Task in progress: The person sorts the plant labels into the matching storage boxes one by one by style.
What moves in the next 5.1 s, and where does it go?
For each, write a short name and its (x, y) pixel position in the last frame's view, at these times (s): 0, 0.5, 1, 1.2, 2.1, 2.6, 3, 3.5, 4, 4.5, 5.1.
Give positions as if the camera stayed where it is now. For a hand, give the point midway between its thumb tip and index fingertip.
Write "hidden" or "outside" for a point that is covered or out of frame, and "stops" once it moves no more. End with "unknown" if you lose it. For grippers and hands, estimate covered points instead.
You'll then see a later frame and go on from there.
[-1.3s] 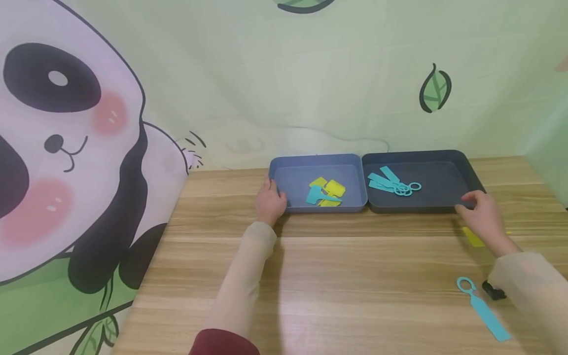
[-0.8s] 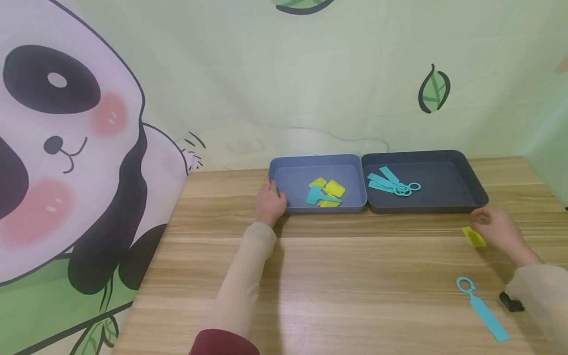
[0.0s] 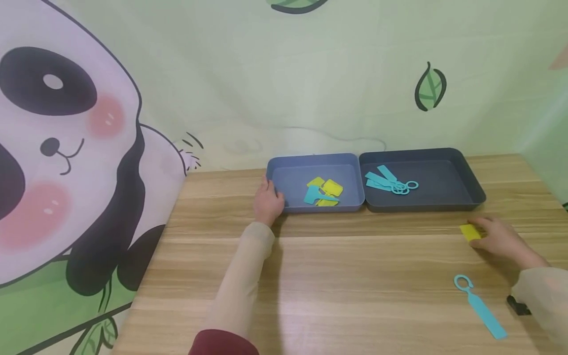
yellow T-shaped plant label: (473, 233) (473, 232) (474, 230) (474, 233) (465, 230) (453, 221) (442, 211) (427, 208) (413, 205) (400, 205) (385, 201)
right hand: (451, 226) (452, 228) (454, 226) (456, 226) (455, 220) (446, 213) (435, 207) (422, 204) (408, 203) (398, 203) (385, 199)

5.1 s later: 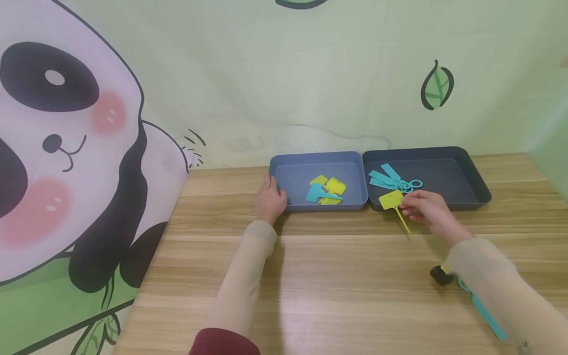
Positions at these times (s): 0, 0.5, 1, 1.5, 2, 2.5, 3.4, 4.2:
yellow T-shaped plant label: (393, 203) (386, 198) (375, 192) (368, 179) (360, 171) (348, 172) (336, 179) (335, 186)
right hand: (389, 198) (382, 194) (372, 189) (366, 177) (357, 173) (346, 173) (336, 178) (337, 184)

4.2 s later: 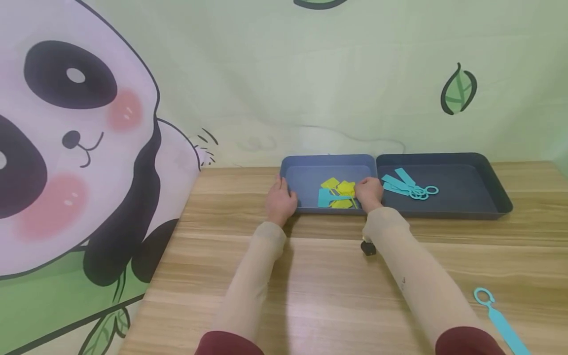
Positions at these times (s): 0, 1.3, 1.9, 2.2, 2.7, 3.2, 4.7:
right hand: (349, 187) (376, 191) (398, 206) (409, 215) (431, 234) (448, 257) (453, 283)

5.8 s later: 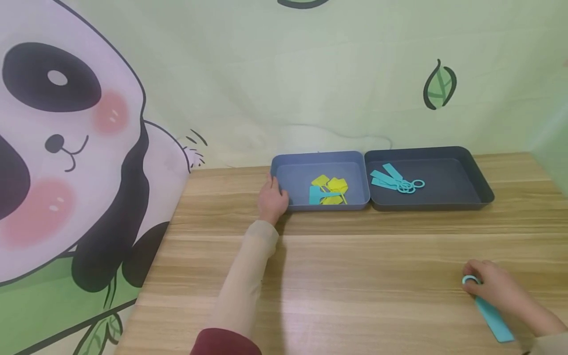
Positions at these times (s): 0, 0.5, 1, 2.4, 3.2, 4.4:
teal ring-top plant label: (489, 313) (469, 305) (446, 281) (427, 203) (413, 181) hidden
right hand: (444, 272) (444, 265) (441, 251) (437, 195) (421, 175) unknown

